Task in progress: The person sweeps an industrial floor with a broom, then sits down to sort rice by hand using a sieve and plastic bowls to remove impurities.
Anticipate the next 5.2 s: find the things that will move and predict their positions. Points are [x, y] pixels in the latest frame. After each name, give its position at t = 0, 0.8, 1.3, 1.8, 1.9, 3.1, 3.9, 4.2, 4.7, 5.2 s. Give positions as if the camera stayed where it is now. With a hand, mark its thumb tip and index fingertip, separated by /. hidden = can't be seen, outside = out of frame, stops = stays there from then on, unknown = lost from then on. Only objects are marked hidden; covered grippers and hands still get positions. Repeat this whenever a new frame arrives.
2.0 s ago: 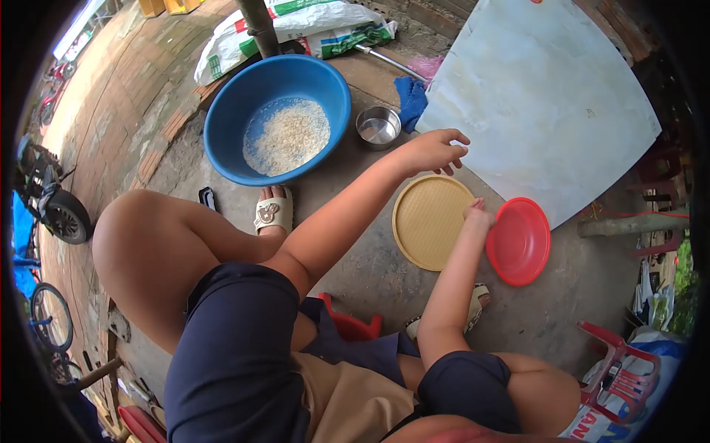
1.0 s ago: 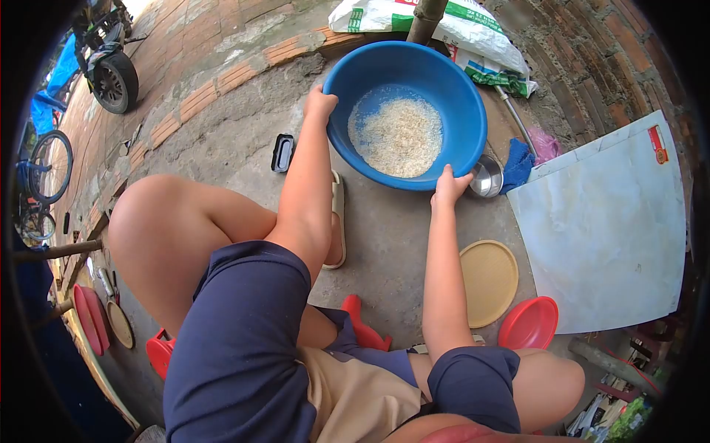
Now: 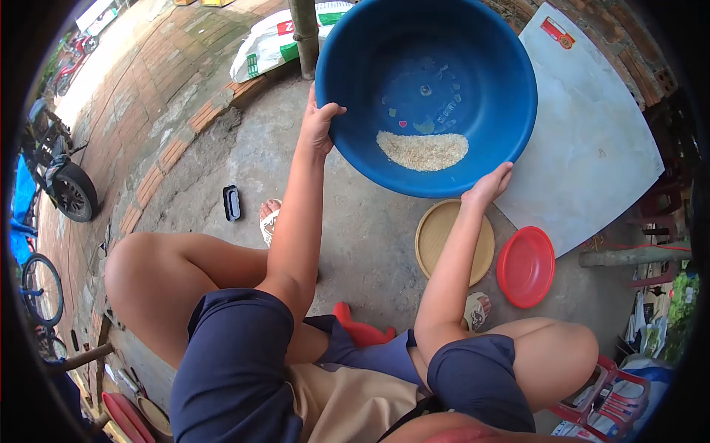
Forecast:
blue plastic basin: [426, 95] [504, 145] [537, 198] [536, 221] [534, 222] [403, 106] [278, 119] stops
round tan woven sieve tray: [453, 244] [453, 244] [453, 244] [453, 244] [453, 244] [453, 244] [445, 242] [400, 220] [435, 240] [439, 243]
left hand: [344, 107]/[335, 75] [428, 137]/[423, 130] [464, 171]/[464, 164] [482, 177]/[486, 168] [480, 178]/[492, 165] [369, 141]/[366, 134] [415, 216]/[408, 205] [372, 190]/[366, 186] [405, 211]/[398, 209] [406, 212]/[400, 213]
right hand: [513, 163]/[505, 154] [561, 222]/[555, 210] [557, 247]/[549, 248] [541, 263]/[529, 255] [540, 263]/[528, 253] [542, 196]/[523, 188] [483, 249]/[485, 254] [444, 227]/[444, 231] [474, 241]/[477, 242] [478, 240]/[480, 243]

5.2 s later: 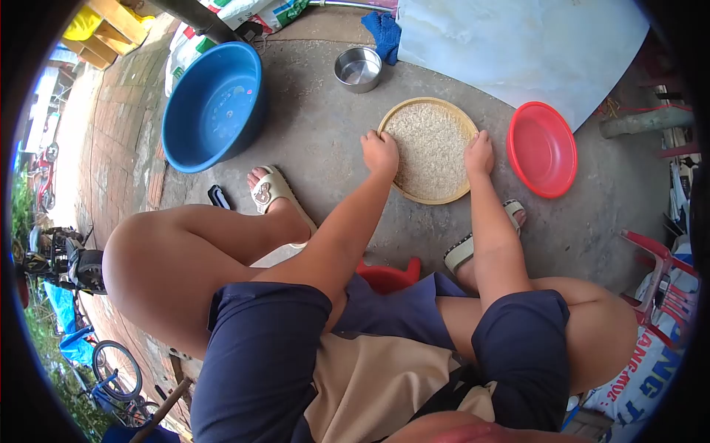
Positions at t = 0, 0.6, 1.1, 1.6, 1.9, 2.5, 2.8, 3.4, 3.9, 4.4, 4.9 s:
round tan woven sieve tray: [428, 151] [412, 152] [370, 144] [363, 135] stops
left hand: [378, 132]/[373, 135] [361, 138]/[358, 142] [320, 132]/[321, 139] [317, 122]/[313, 125] [338, 116]/[321, 108] [389, 139]/[398, 122] [368, 95]/[366, 81] [362, 121]/[353, 104] [358, 128]/[352, 110] [348, 117]/[349, 110] [355, 107]/[367, 104]
right hand: [473, 133]/[477, 136] [457, 131]/[461, 134] [419, 122]/[424, 126] [410, 118]/[416, 120] [409, 118]/[416, 120] [409, 117]/[415, 120] [396, 99]/[401, 97] [382, 116]/[372, 112] [380, 37]/[369, 52] [364, 153]/[364, 144] [355, 108]/[360, 117]

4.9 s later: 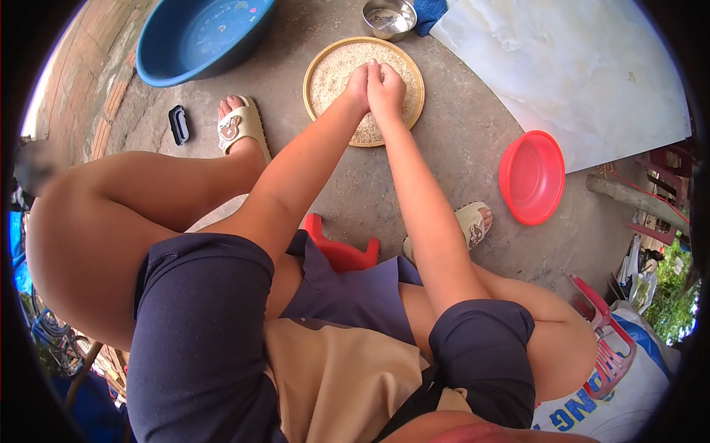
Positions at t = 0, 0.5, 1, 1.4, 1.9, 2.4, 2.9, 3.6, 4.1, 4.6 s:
left hand: [369, 63]/[383, 65] [350, 76]/[361, 75] [359, 70]/[371, 71] [354, 73]/[364, 71] [357, 38]/[359, 38] [366, 80]/[378, 80] [347, 68]/[363, 68] [405, 2]/[418, 2] outside [453, 5]/outside
right hand: [374, 65]/[374, 76] [382, 104]/[392, 99] [358, 73]/[365, 76] [383, 104]/[391, 92] [384, 105]/[391, 93] [374, 92]/[374, 88] [371, 109]/[378, 101] [445, 14]/[443, 16] outside [459, 5]/outside

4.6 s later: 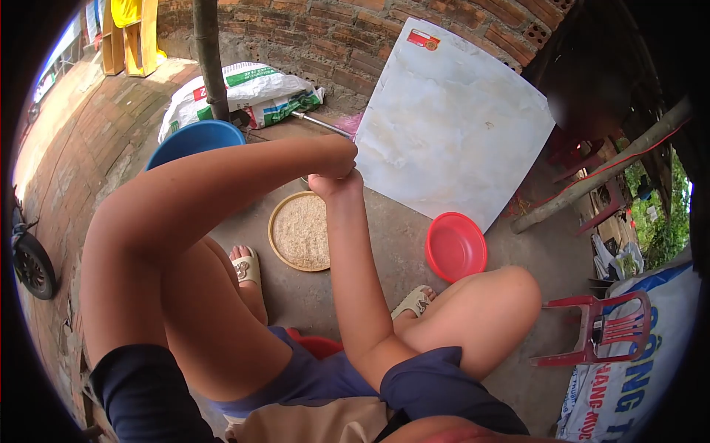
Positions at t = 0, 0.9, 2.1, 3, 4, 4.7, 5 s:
left hand: [341, 156]/[336, 154] [352, 165]/[355, 166] [360, 135]/[360, 130] [352, 137]/[367, 130] [360, 144]/[367, 129] [371, 145]/[374, 141] [325, 138]/[321, 137]
right hand: [342, 155]/[337, 139] [368, 159]/[357, 147] [366, 151]/[355, 143] [352, 152]/[344, 146] [344, 150]/[336, 143] [367, 152]/[358, 141] [362, 177]/[356, 167]

